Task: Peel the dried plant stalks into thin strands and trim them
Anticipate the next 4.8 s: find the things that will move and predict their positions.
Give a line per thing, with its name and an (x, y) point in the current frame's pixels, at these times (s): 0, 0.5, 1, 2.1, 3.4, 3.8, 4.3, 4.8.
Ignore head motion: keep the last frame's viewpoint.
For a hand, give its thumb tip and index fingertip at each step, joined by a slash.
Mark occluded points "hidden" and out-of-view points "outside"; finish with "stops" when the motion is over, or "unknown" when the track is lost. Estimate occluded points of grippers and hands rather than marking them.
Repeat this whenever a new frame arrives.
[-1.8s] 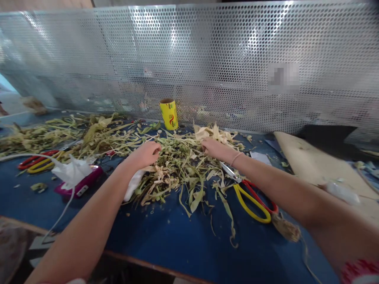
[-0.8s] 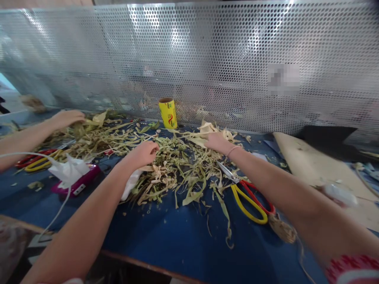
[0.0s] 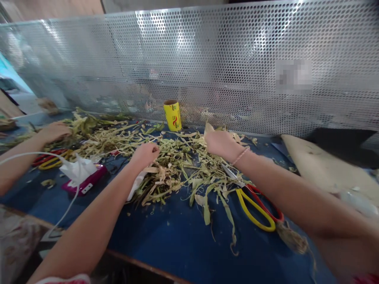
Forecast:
pile of green stalk trimmings: (208, 177) (208, 177) (208, 177) (208, 177) (215, 185) (220, 184) (221, 178) (219, 158)
left hand: (159, 151)/(157, 155) (155, 142)/(154, 143) (151, 139)/(149, 142) (156, 137)/(152, 139) (187, 181)/(195, 176) (181, 184)/(185, 182) (178, 178)/(176, 183) (176, 179)/(174, 185)
right hand: (213, 146)/(212, 145) (170, 153)/(166, 150) (177, 141)/(169, 141) (191, 183)/(190, 182) (208, 199)/(206, 166) (194, 203)/(194, 178) (198, 189)/(196, 183) (211, 156)/(210, 154)

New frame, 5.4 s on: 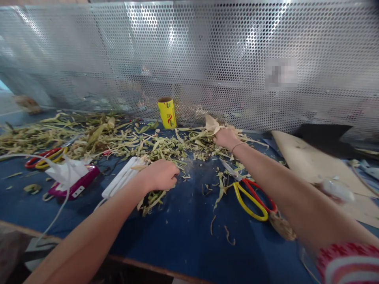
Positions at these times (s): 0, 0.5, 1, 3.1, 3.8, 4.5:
red and yellow scissors: (247, 193) (247, 193) (247, 193) (312, 184) (309, 188) (378, 172)
pile of green stalk trimmings: (207, 143) (217, 143) (215, 139) (227, 141) stops
left hand: (173, 177)/(174, 182) (174, 176)/(175, 181) (173, 173)/(176, 176) (233, 168)/(228, 167) (209, 149)/(204, 145) (255, 199)/(262, 189)
right hand: (216, 137)/(217, 134) (197, 158)/(189, 151) (206, 139)/(200, 133) (303, 177)/(310, 187) (301, 179)/(307, 190) (342, 169)/(340, 172)

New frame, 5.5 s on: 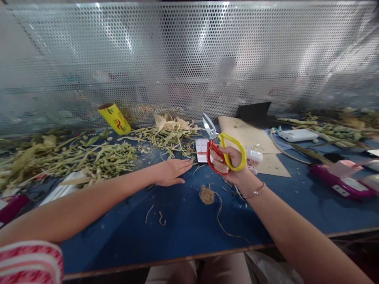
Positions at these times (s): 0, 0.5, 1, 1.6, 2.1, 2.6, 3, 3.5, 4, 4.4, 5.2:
red and yellow scissors: (222, 149) (221, 149) (219, 149) (222, 147) (198, 172) (196, 175) stops
left hand: (185, 184)/(193, 169) (175, 150)/(182, 146) (191, 162)/(193, 153) (176, 142)/(182, 140) (159, 181)/(159, 171) (142, 160)/(140, 158) (111, 152)/(114, 150) (106, 142)/(109, 142) (96, 151)/(93, 152) (99, 141)/(98, 144) (75, 157)/(73, 160)
right hand: (218, 149)/(223, 155) (218, 150)/(222, 157) (215, 151)/(219, 155) (218, 148)/(222, 153) (203, 176)/(199, 168) (199, 179)/(194, 170) stops

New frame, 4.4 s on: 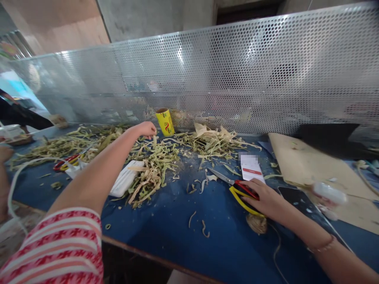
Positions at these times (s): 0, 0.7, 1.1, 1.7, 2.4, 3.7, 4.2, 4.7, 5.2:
leafy dried plant stalk: (108, 137) (108, 137) (108, 137) (108, 137) (106, 137) (245, 157) (260, 167) (189, 129) (126, 132)
left hand: (154, 136)/(153, 138) (136, 144)/(134, 147) (175, 128)/(174, 127) (119, 151)/(113, 149) (115, 140)/(114, 138) (215, 166)/(215, 169) (228, 181)/(230, 183) (171, 136)/(170, 135) (165, 135)/(156, 135)
right hand: (244, 194)/(238, 184) (243, 194)/(238, 184) (243, 195)/(238, 184) (243, 196)/(238, 185) (242, 193)/(238, 185) (280, 179)/(260, 171) (272, 172)/(266, 170) (248, 183)/(244, 178) (240, 191)/(240, 194)

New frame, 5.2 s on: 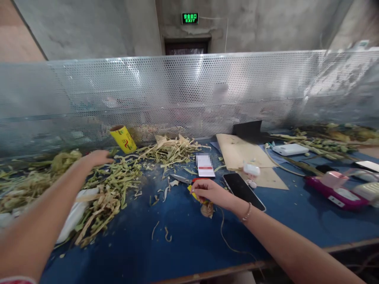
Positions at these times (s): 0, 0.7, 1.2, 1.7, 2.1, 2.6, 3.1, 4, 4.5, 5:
bunch of pale dried husks: (172, 143) (180, 136) (176, 129) (176, 135) (172, 147) (175, 149) (178, 147) (172, 154) (169, 156) (167, 174)
long pale husk strip: hidden hidden hidden hidden hidden hidden hidden (172, 135) (156, 129) (125, 121)
left hand: (122, 156)/(112, 158) (182, 134)/(181, 134) (173, 125)/(171, 123) (173, 135)/(169, 133) (171, 144)/(171, 142) (157, 145)/(148, 134) (175, 147)/(176, 145) (167, 143)/(166, 143) (156, 138)/(157, 144) (123, 131)/(126, 135)
right hand: (191, 192)/(194, 194) (193, 196)/(191, 199) (191, 184)/(191, 182) (173, 143)/(177, 138) (177, 147)/(178, 148) (178, 150)/(179, 149) (176, 150)/(177, 147) (173, 149)/(171, 153) (165, 155)/(167, 163) (162, 164)/(169, 171)

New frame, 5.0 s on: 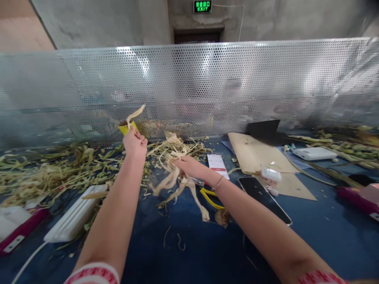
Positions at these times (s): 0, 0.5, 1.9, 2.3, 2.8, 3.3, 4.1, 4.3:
bunch of pale dried husks: (178, 174) (177, 137) (175, 145) stops
long pale husk strip: (134, 115) (153, 118) (185, 192) (184, 194) (186, 197) stops
left hand: (132, 126)/(135, 131) (154, 129)/(154, 127) (186, 183)/(183, 183) (188, 183)/(187, 189) (110, 202)/(109, 198) (107, 207)/(108, 198) (104, 202)/(105, 190) (100, 201)/(98, 187)
right hand: (173, 163)/(180, 172) (178, 140)/(181, 138) (188, 196)/(189, 201) (181, 199)/(188, 203) (185, 200)/(191, 203) stops

